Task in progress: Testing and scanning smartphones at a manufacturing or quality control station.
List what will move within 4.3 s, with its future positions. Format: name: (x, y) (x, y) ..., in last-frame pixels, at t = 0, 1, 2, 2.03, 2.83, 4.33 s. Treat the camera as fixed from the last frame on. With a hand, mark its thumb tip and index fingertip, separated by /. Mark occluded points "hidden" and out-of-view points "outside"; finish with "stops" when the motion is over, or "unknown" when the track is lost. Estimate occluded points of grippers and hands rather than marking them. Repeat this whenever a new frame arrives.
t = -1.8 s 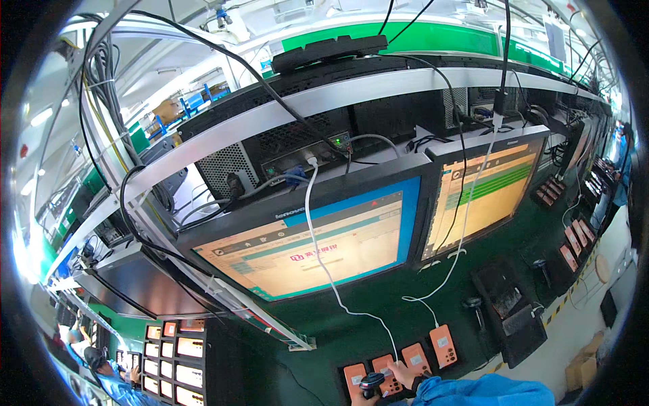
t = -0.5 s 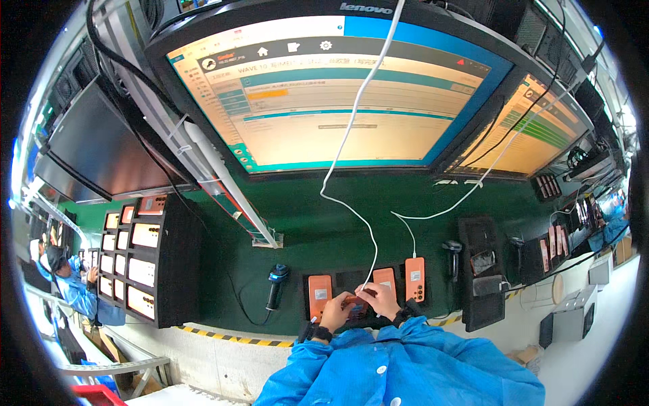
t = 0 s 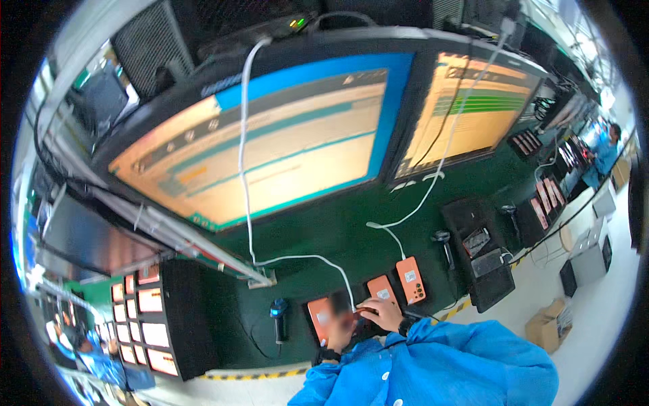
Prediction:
black barcode scanner: (444, 247) (444, 247) (414, 278) (409, 282) (407, 294) (440, 263)
orange smartphone: (352, 316) (348, 303) stops
white USB cable: (253, 259) (266, 211) stops
white USB cable: (434, 183) (435, 193) (477, 181) (472, 182) (469, 189) (444, 177)
left hand: (355, 320)/(352, 315) (337, 339)/(335, 335) (349, 330)/(349, 327) (349, 329)/(348, 326) (364, 318)/(365, 313) (389, 296)/(384, 291)
right hand: (365, 313)/(365, 308) (391, 260)/(393, 263) (414, 285)/(418, 275) (408, 294)/(412, 282) (408, 306)/(407, 297) (409, 274)/(405, 282)

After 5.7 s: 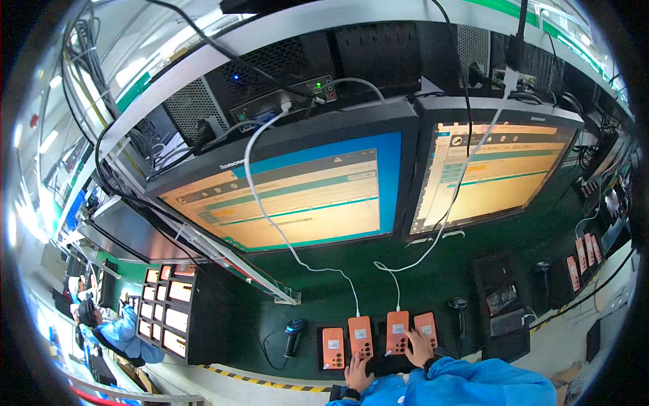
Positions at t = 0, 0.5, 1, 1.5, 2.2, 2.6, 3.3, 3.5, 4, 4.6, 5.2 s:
white USB cable: hidden (582, 211) (582, 211) (582, 211) (582, 211) (582, 211) (582, 211) (561, 174) (553, 188) (553, 197) (559, 191)
left hand: (373, 373)/(365, 359) (373, 377)/(370, 364) (368, 368)/(365, 359) (451, 401)/(451, 395) (559, 344)/(560, 343) (565, 287)/(566, 274) (565, 279)/(561, 274) (568, 253)/(564, 248) (560, 239)/(557, 248) (571, 260)/(564, 256) (569, 263)/(565, 267)
right hand: (407, 348)/(407, 331) (427, 355)/(428, 348) outside/(446, 405) outside outside (547, 379)/(543, 379) (598, 254)/(596, 254) (585, 253)/(587, 243) (581, 254)/(582, 243) (565, 244)/(566, 250) (575, 248)/(571, 246)

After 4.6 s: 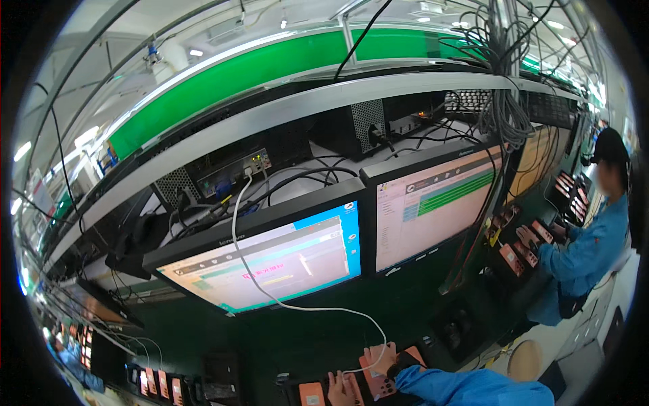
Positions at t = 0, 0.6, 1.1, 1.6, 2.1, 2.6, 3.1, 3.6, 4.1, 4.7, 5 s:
white USB cable: (289, 307) (282, 306) (280, 324) (226, 308) (241, 310) (288, 303) (285, 320) (281, 309) (293, 303) (283, 300) (286, 297)
black tray of four orange phones: (363, 384) (363, 384) (363, 391) (348, 329) (336, 308) stops
black and grey barcode scanner: (284, 386) (284, 386) (284, 386) (284, 386) (284, 386) (283, 381) (283, 390) outside outside (285, 389) (279, 389)
left hand: (346, 382)/(340, 374) (322, 389)/(323, 390) outside (290, 359)/(290, 365) (353, 381)/(361, 379) (290, 386)/(284, 386) (294, 397)/(292, 396) outside outside (294, 395)/(283, 390) (315, 396)/(301, 386)
right hand: (364, 352)/(372, 358) (365, 365)/(364, 360) (439, 386)/(445, 383) (413, 323)/(424, 322) (357, 377)/(352, 380) (361, 388)/(359, 392) (349, 400)/(349, 400) (332, 395)/(332, 398) (340, 394)/(341, 397) (346, 395)/(346, 400) (351, 393)/(349, 397)

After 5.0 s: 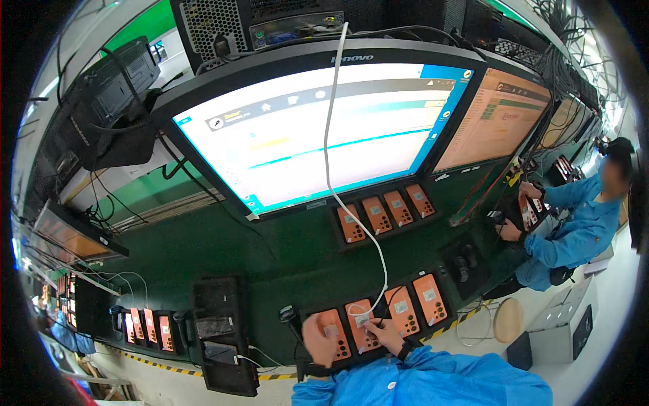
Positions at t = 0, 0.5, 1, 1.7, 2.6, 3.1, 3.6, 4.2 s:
white USB cable: (334, 193) (332, 191) (327, 195) (317, 197) (319, 196) (315, 199) stops
orange smartphone: (333, 333) (333, 330) (343, 331) stops
left hand: (329, 328)/(314, 316) (342, 325)/(329, 312) (358, 331)/(336, 320) stops
right hand: (367, 324)/(363, 328) (371, 322)/(367, 325) (354, 317)/(351, 316) (344, 320)/(347, 316) stops

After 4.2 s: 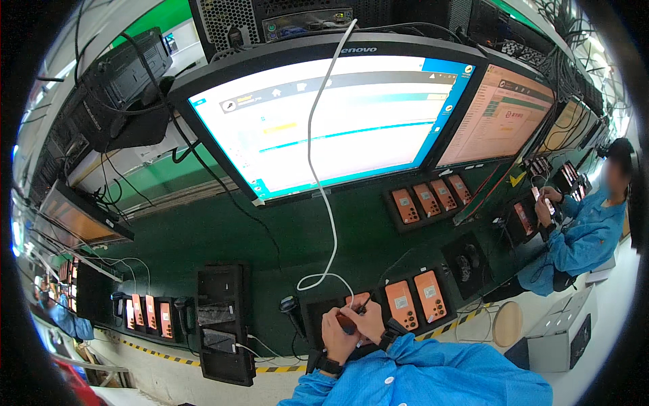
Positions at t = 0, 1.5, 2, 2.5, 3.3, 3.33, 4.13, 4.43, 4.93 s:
white USB cable: (322, 193) (320, 189) (325, 193) (328, 201) (325, 202) (319, 202) (307, 142) stops
orange smartphone: (346, 322) (346, 321) (346, 322) (346, 321) (346, 323) (346, 323) (329, 309) (326, 318) (326, 318)
black barcode scanner: (445, 273) (445, 273) (445, 273) (445, 273) (445, 273) (445, 273) (445, 273) (441, 277) (444, 293)
left hand: (359, 324)/(340, 311) (360, 325)/(340, 311) (360, 325)/(340, 311) (360, 326)/(338, 310) (359, 325)/(338, 310) (359, 325)/(338, 310) (338, 303)/(320, 293) (368, 324)/(354, 315) (404, 315)/(402, 311)
right hand: (344, 311)/(349, 308) (345, 310)/(350, 304) (345, 309)/(349, 304) (345, 310)/(349, 309) (345, 310)/(348, 311) (344, 312)/(347, 312) (466, 271)/(457, 281) (435, 287)/(445, 286) (441, 304)/(444, 299)

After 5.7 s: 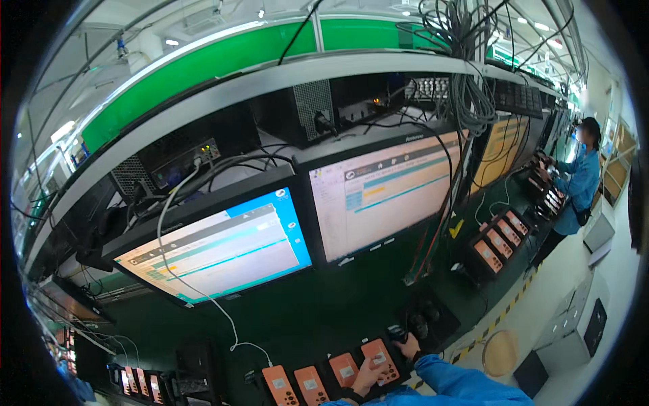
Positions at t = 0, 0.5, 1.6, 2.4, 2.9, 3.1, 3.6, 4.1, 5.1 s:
left hand: (387, 365)/(380, 358) (374, 356)/(371, 347) (373, 367)/(368, 361) (361, 379)/(360, 376) outside outside outside outside (142, 373)/(141, 371)
right hand: (392, 343)/(402, 336) (390, 332)/(386, 333) (376, 359)/(373, 353) (432, 391)/(433, 390) (404, 388)/(403, 389) (387, 394)/(390, 392) outside outside (159, 374)/(165, 373)

